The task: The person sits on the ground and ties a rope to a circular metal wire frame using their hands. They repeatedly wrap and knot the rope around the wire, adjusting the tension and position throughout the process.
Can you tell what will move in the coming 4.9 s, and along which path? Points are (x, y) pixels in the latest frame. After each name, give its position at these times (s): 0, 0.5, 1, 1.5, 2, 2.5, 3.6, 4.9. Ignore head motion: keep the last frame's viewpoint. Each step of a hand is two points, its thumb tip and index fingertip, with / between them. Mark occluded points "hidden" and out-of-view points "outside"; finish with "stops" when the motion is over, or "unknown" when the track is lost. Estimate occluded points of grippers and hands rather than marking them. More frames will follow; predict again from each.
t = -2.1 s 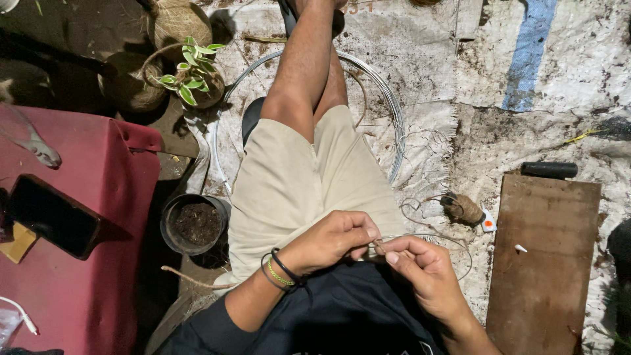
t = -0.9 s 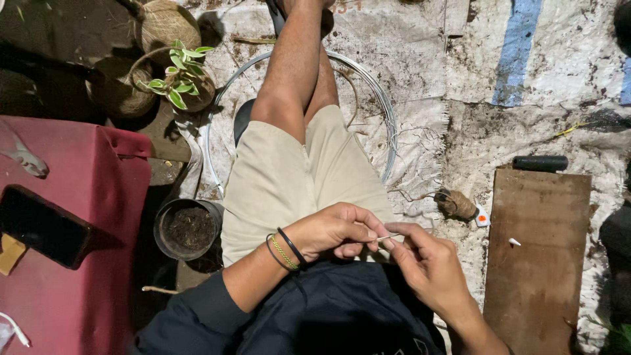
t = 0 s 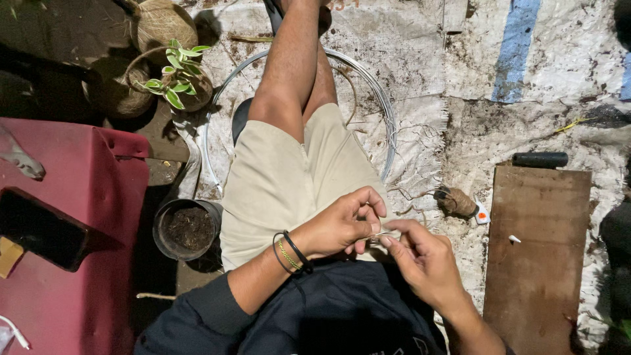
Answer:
thin curved metal wire: (388, 233) (388, 233) (404, 225) (401, 202) (385, 223) (383, 225) (368, 231) (377, 218)
brown jute rope: (375, 238) (374, 238) (371, 236) (352, 218) (359, 234) (361, 231) (352, 231) (367, 213)
left hand: (374, 231)/(381, 217) (372, 233)/(380, 212) (372, 230)/(376, 208) (358, 202)/(363, 197) (352, 234)/(366, 216) (353, 229)/(347, 225) (354, 243)/(351, 230) (354, 217)/(352, 223)
right hand: (387, 241)/(387, 227) (393, 251)/(394, 238) (386, 262)/(373, 241) (399, 257)/(400, 227) (403, 225)/(401, 207) (397, 226)/(393, 219) (371, 233)/(369, 223) (391, 221)/(392, 203)

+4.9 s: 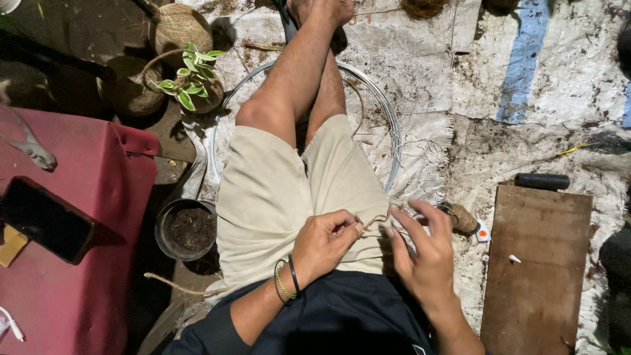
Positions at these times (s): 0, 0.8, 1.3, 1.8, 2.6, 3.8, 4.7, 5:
thin curved metal wire: (383, 228) (416, 239) (415, 238) (423, 228) (448, 253) (433, 258) (397, 217) (384, 211)
brown jute rope: (373, 222) (375, 215) (371, 219) (372, 209) (363, 217) (363, 228) (341, 210) (345, 209)
left hand: (360, 225)/(357, 231) (359, 224)/(358, 232) (354, 224)/(352, 229) (351, 219)/(350, 227) (350, 220)/(352, 224) (360, 231)/(359, 236) (335, 216)/(339, 212) (343, 216)/(344, 212)
right hand: (396, 232)/(398, 213) (366, 236)/(365, 231) (368, 235)/(367, 231) (368, 224)/(374, 219) (364, 221)/(368, 218) (365, 228)/(366, 222) (364, 158)/(361, 147) (369, 156)/(371, 150)

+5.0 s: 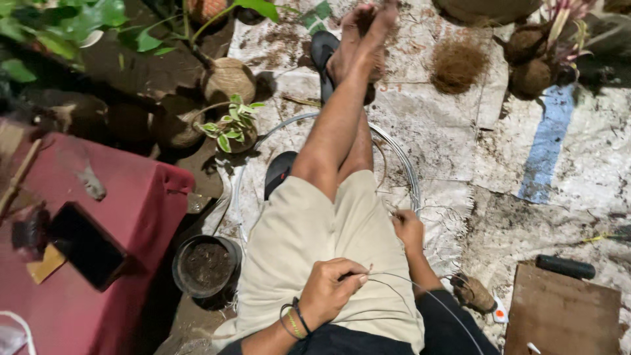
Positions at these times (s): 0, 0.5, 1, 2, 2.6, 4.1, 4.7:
thin curved metal wire: (406, 280) (363, 273) (394, 297) (428, 328) (432, 319) (437, 280) (437, 287)
brown jute rope: (367, 271) (350, 268) (362, 282) (378, 303) (367, 295) (363, 275) (361, 278)
left hand: (364, 278)/(365, 274) (349, 275)/(348, 269) (359, 306)/(357, 301) (368, 311)/(373, 307) (361, 299)/(359, 299) (354, 288)/(356, 284) (354, 285)/(352, 267)
right hand: (391, 212)/(394, 206) (412, 230)/(413, 228) (378, 278)/(374, 267) (381, 298)/(392, 269) (373, 304)/(369, 295) (376, 276)/(375, 270) (372, 279)/(368, 275)

